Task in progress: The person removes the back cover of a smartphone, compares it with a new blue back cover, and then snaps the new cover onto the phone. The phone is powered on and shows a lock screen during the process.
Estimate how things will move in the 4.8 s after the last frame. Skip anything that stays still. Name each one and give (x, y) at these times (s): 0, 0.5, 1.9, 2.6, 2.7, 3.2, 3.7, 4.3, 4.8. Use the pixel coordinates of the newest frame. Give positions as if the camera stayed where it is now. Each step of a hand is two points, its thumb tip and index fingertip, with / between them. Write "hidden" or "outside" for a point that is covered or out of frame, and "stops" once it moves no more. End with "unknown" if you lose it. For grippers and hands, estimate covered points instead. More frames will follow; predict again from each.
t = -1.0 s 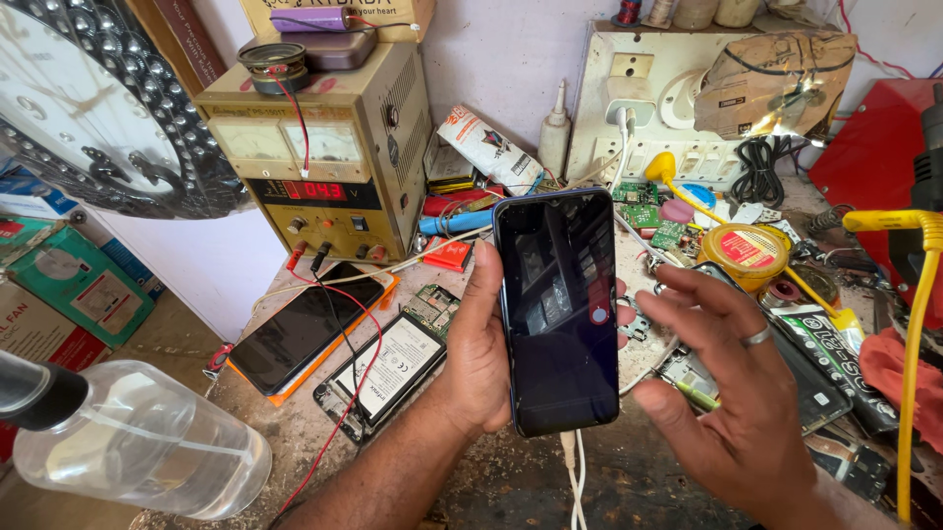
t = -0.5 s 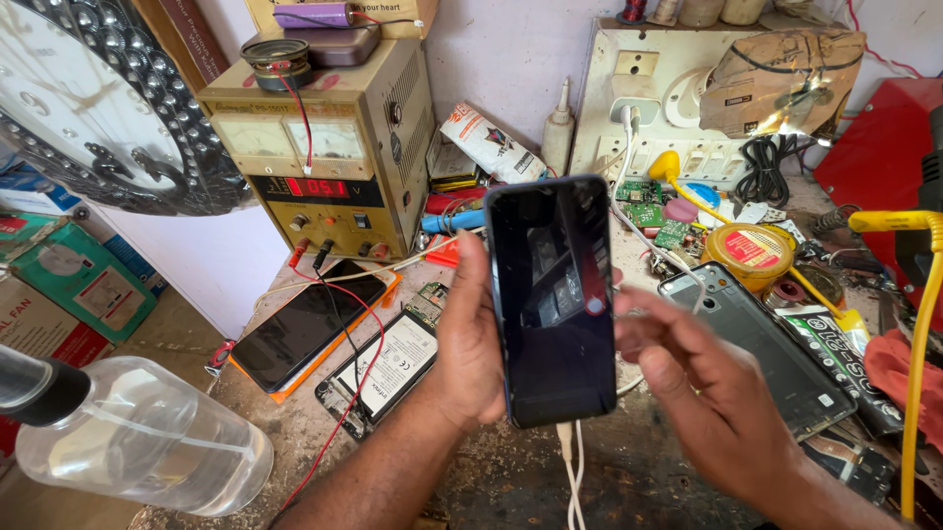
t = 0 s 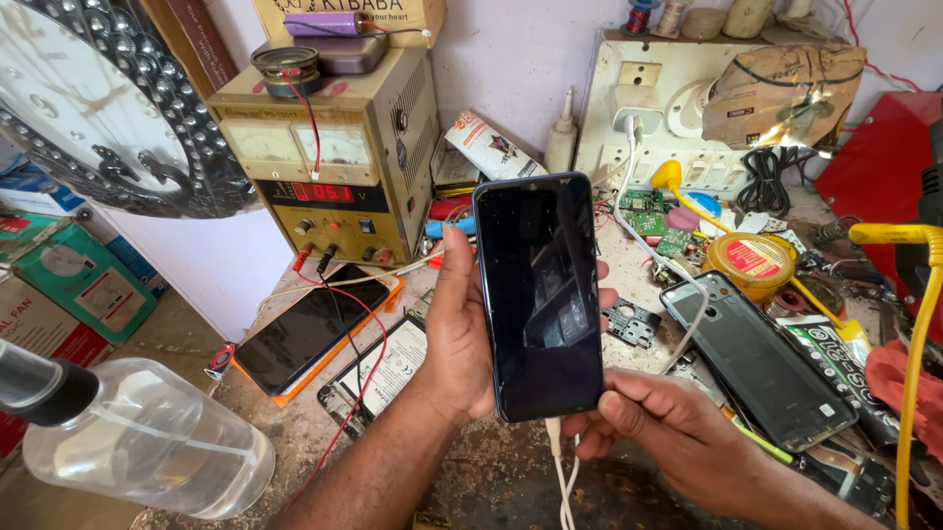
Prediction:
blue realme smartphone: (541, 297) (542, 299) (465, 281) (570, 320) (571, 317) (578, 315) (576, 270) (407, 243) hidden
white charging cable: (682, 346) (682, 346) (682, 346) (682, 346) (682, 346) (682, 346) (546, 396) (516, 396) (491, 276)
left hand: (440, 227)/(571, 223) (446, 231)/(573, 229) (446, 215)/(468, 210) (550, 266)/(574, 264) (582, 303)/(566, 262) (620, 345)/(537, 270) (601, 326)/(510, 229) (430, 233)/(417, 180) unknown
right hand: (605, 401)/(573, 422) (604, 404)/(571, 427) (577, 434)/(551, 380) (602, 379)/(576, 387) (603, 374)/(576, 379) (602, 379)/(581, 381) (574, 443)/(558, 401) (548, 400)/(544, 386) (583, 222)/(565, 208)

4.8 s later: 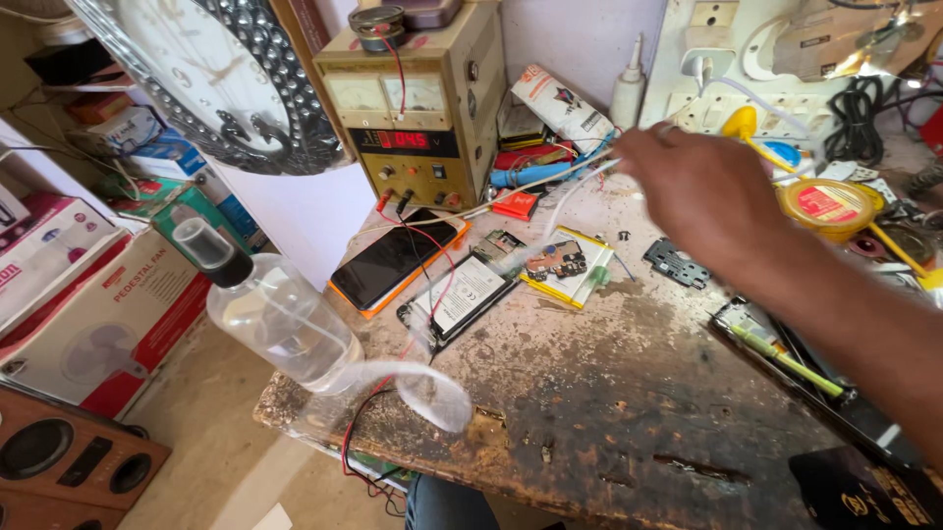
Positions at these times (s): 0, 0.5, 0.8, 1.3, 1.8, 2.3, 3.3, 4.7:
blue realme smartphone: hidden hidden hidden (488, 271) (472, 283) (484, 275) stops
white charging cable: (551, 228) (539, 287) (527, 349) stops
dark phone back cover: (819, 300) (819, 300) (819, 300) (819, 300) (819, 300) (801, 296) (931, 270) (931, 270)
bare phone frame with orange flex cable: (796, 368) (796, 368) (796, 368) (796, 368) (796, 368) (796, 368) (732, 414) (687, 409)
yellow-green screwdriver: (784, 362) (784, 362) (784, 362) (784, 362) (784, 362) (784, 362) (698, 410) hidden
right hand: (646, 171)/(627, 157) (596, 356)/(522, 311) (591, 396)/(563, 327) (542, 459)/(514, 378) (584, 438)/(564, 378) (784, 338)/(840, 271) (723, 378)/(726, 360) (667, 328)/(669, 316)

